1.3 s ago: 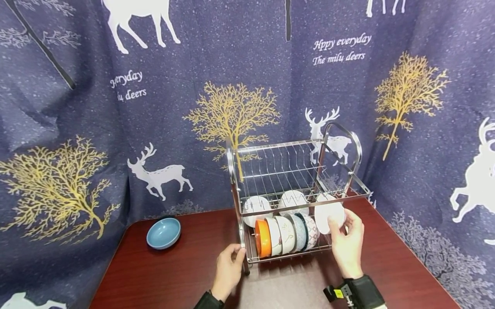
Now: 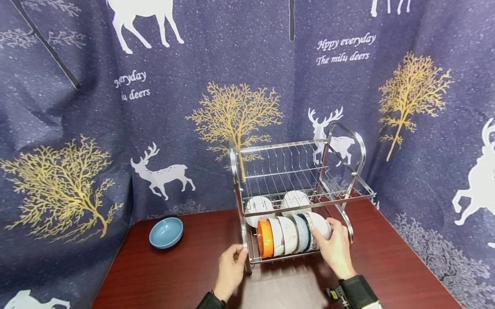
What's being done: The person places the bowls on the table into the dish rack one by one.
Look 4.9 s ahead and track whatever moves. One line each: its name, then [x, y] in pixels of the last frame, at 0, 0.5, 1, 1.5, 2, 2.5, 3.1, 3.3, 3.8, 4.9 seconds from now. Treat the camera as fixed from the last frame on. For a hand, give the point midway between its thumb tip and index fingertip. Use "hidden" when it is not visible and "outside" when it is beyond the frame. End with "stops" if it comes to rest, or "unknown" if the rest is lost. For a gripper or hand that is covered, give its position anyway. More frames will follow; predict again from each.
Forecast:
left hand: [245, 251] [245, 251] [246, 252] [246, 251] [246, 251] [246, 251] [245, 253] [246, 253] [245, 255] [196, 247]
right hand: [321, 225] [319, 225] [322, 227] [323, 227] [323, 227] [313, 220] [290, 219] [281, 220] [263, 226] [242, 234]

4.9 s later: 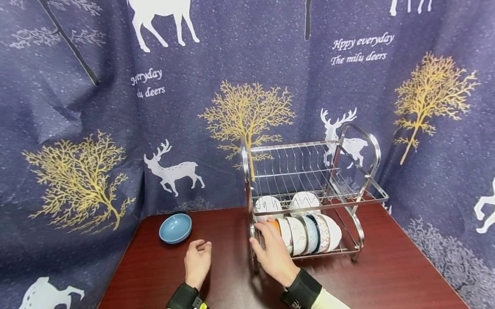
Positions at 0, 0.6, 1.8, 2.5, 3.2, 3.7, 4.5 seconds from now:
blue bowl: [176, 228] [176, 228] [176, 227] [180, 226] [196, 230] [210, 238] [225, 249]
left hand: [205, 243] [182, 245] [170, 241] [172, 240] [187, 245] [202, 254] [213, 264]

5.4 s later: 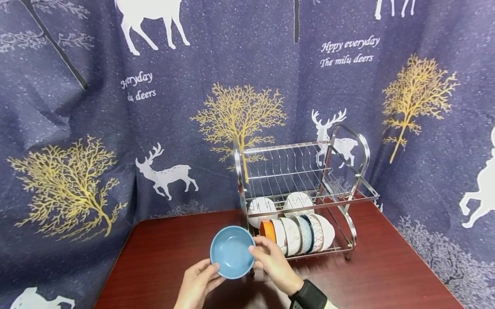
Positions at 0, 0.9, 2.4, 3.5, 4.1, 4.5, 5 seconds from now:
blue bowl: [233, 252] [250, 242] [305, 222] [340, 218] [339, 218] [333, 221] [330, 223]
left hand: [219, 264] [228, 251] [250, 250] stops
right hand: [248, 247] [265, 240] [323, 223] [354, 213] [341, 219] [332, 221] [331, 223]

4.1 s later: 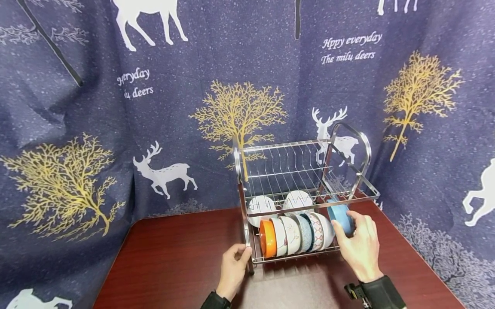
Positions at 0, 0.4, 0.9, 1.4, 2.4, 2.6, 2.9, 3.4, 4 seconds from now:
blue bowl: [340, 217] [334, 220] [331, 222] [329, 224] [329, 224] [329, 223] [330, 223] stops
right hand: [342, 219] [333, 221] [331, 223] [330, 223] [334, 225] [334, 226] [337, 225] [338, 229] [318, 235]

